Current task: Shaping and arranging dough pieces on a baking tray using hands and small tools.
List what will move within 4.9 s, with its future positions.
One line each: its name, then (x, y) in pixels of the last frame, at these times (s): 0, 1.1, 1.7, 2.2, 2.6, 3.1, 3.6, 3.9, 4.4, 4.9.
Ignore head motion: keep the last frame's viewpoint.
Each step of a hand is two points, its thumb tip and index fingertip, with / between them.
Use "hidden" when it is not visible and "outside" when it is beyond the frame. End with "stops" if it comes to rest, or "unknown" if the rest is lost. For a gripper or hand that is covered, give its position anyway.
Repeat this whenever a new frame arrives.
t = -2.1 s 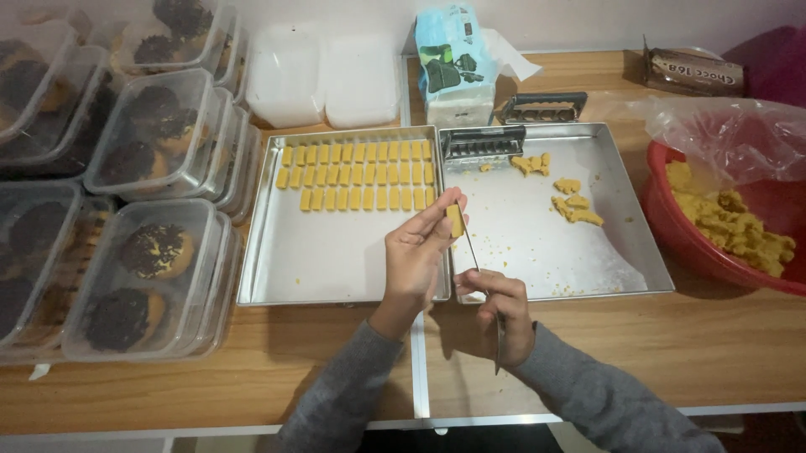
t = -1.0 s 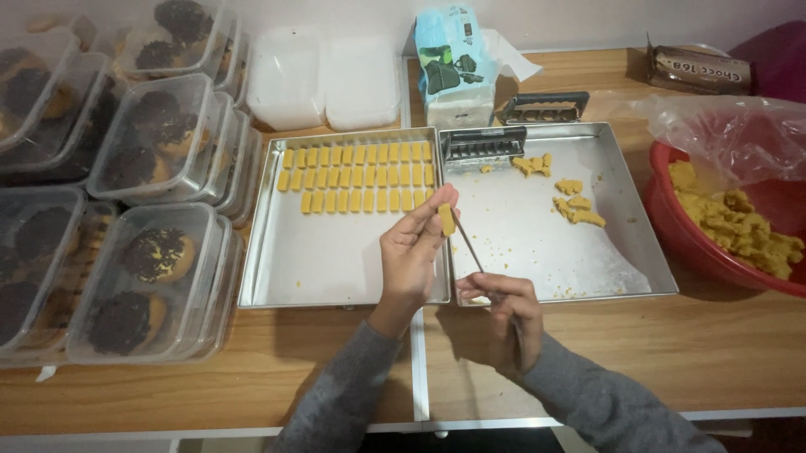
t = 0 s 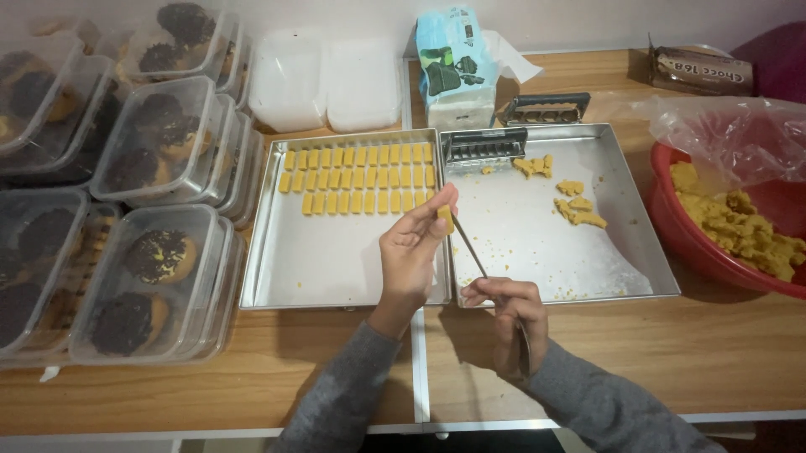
metal spoon: (489, 282) (485, 287) (494, 282) (493, 283) (494, 283) (496, 283) (506, 278) (485, 285) (488, 284) (511, 267)
left hand: (445, 221)/(445, 193) (438, 219)/(447, 197) (440, 219)/(450, 195) (439, 216)/(440, 192) (438, 217)/(440, 193) (437, 216)/(441, 194) (428, 215)/(440, 193) (430, 216)/(436, 191) (435, 216)/(443, 194) (426, 210)/(435, 187)
right hand: (509, 314)/(494, 311) (500, 324)/(487, 321) (511, 311)/(496, 308) (512, 309)/(498, 310) (516, 307)/(499, 308) (517, 307)/(503, 309) (520, 300)/(507, 306) (500, 318)/(489, 321) (502, 311)/(492, 313) (506, 296)/(506, 298)

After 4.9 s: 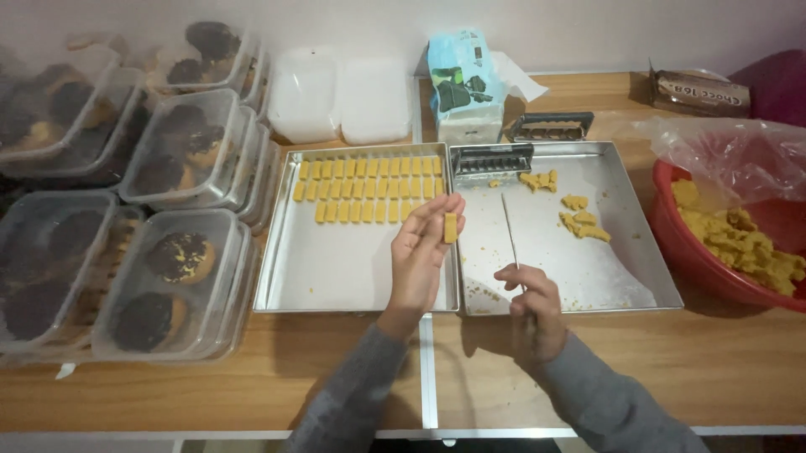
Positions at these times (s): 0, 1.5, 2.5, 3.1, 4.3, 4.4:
left hand: (438, 218)/(447, 196) (311, 193)/(310, 189) (300, 204)/(308, 203) (302, 212)/(310, 209) (290, 219)/(308, 206) (295, 219)/(306, 208)
right hand: (514, 301)/(514, 303) (515, 285)/(515, 284) (519, 281)/(520, 285) (518, 282)/(517, 281) (522, 280)/(517, 273) (523, 278)/(518, 275)

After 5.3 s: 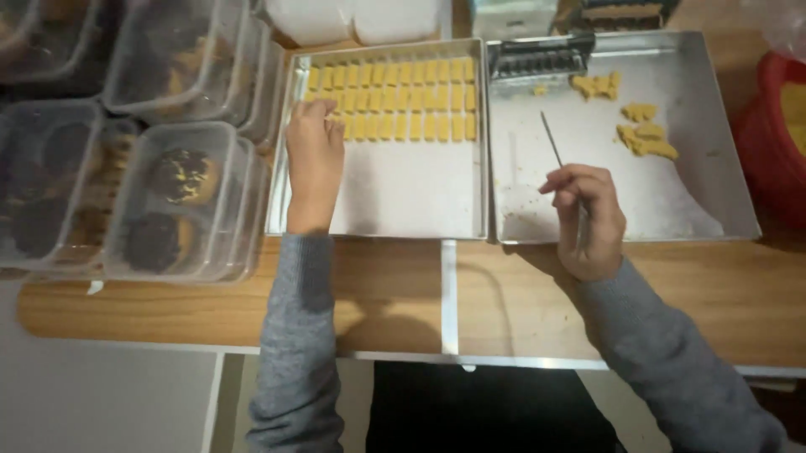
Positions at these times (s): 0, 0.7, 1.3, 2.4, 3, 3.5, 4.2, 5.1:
metal spoon: (568, 180) (572, 183) (578, 185) (572, 185) (561, 198) (568, 189) (561, 189) (568, 194)
left hand: (338, 126)/(334, 106) (371, 128)/(372, 110) (390, 131)/(395, 116) (423, 138)/(426, 124) (424, 143)/(425, 133) (423, 146)/(424, 135) (424, 145)/(424, 136) (413, 145)/(415, 136)
right hand: (567, 194)/(560, 197) (571, 186)/(564, 192) (572, 186)/(566, 191) (570, 189)/(563, 193) (547, 190)/(546, 191) (560, 192)/(555, 184) (564, 193)/(553, 189) (567, 204)/(551, 196)

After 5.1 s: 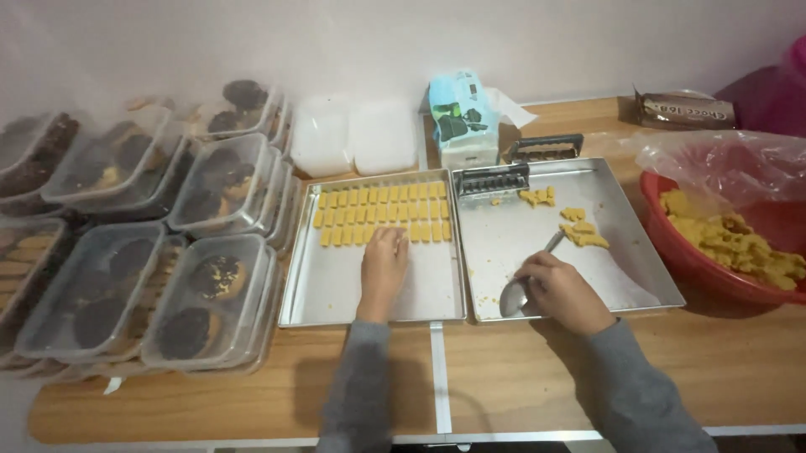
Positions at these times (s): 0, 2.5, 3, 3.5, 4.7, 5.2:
bunch of yellow dough scraps: (582, 232) (582, 232) (582, 232) (582, 232) (571, 219) (567, 218)
left hand: (403, 241)/(404, 234) (546, 306)/(546, 305) outside unknown
right hand: (531, 282)/(517, 277) (514, 248)/(502, 241) (553, 177)/(545, 167) (568, 160)/(568, 153) (564, 250)/(558, 201) (567, 236)/(557, 221)

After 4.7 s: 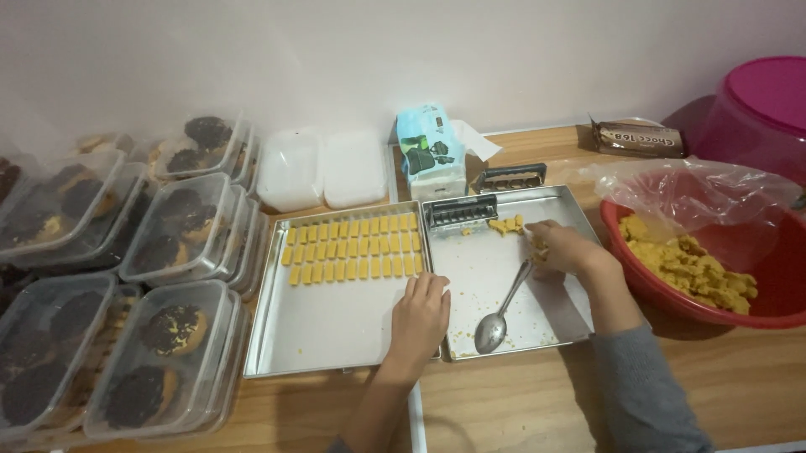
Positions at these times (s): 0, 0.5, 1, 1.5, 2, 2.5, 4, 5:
left hand: (444, 294)/(446, 287) (445, 296)/(448, 288) (445, 296)/(448, 289) (445, 296)/(448, 288) (445, 297)/(448, 291) (446, 297)/(444, 297) (448, 296)/(440, 300) (454, 298)/(438, 310)
right hand: (535, 281)/(527, 231) (537, 267)/(527, 252) (553, 275)/(531, 247) (554, 256)/(534, 254) (556, 280)/(535, 251) (558, 268)/(538, 253) (545, 263)/(524, 246) (485, 222)/(517, 213)

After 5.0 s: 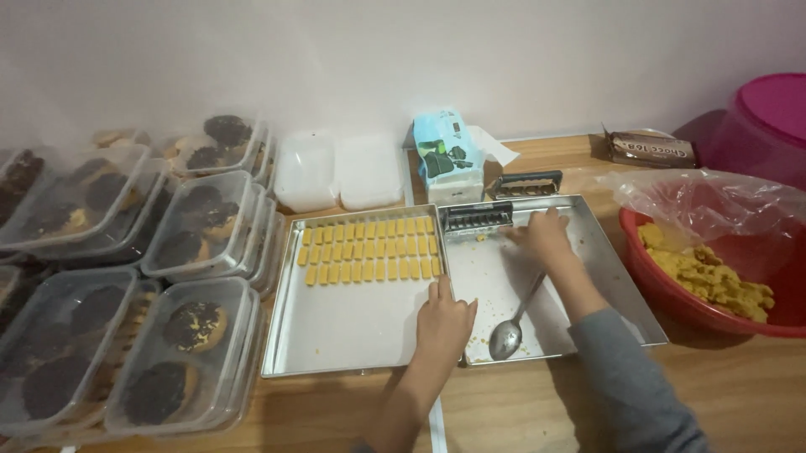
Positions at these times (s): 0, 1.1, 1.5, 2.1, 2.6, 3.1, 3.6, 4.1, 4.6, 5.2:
bunch of yellow dough scraps: hidden hidden hidden hidden (521, 228) (532, 240) (500, 253) (515, 261) (508, 266) hidden
left hand: (474, 303)/(457, 315) (474, 303)/(457, 314) (475, 304)/(457, 314) (474, 304)/(457, 314) (474, 305)/(457, 314) (473, 303)/(457, 303) (496, 267)/(483, 235) (507, 275)/(524, 241) (519, 278)/(513, 233) (507, 268)/(511, 236)
right hand: (504, 228)/(534, 220) (510, 231)/(523, 234) (478, 238)/(516, 230) (498, 234)/(516, 228) (517, 234)/(520, 224) (541, 218)/(531, 223) (512, 236)/(504, 231) (512, 244)/(498, 235) (504, 253)/(492, 245) (501, 251)/(493, 241)

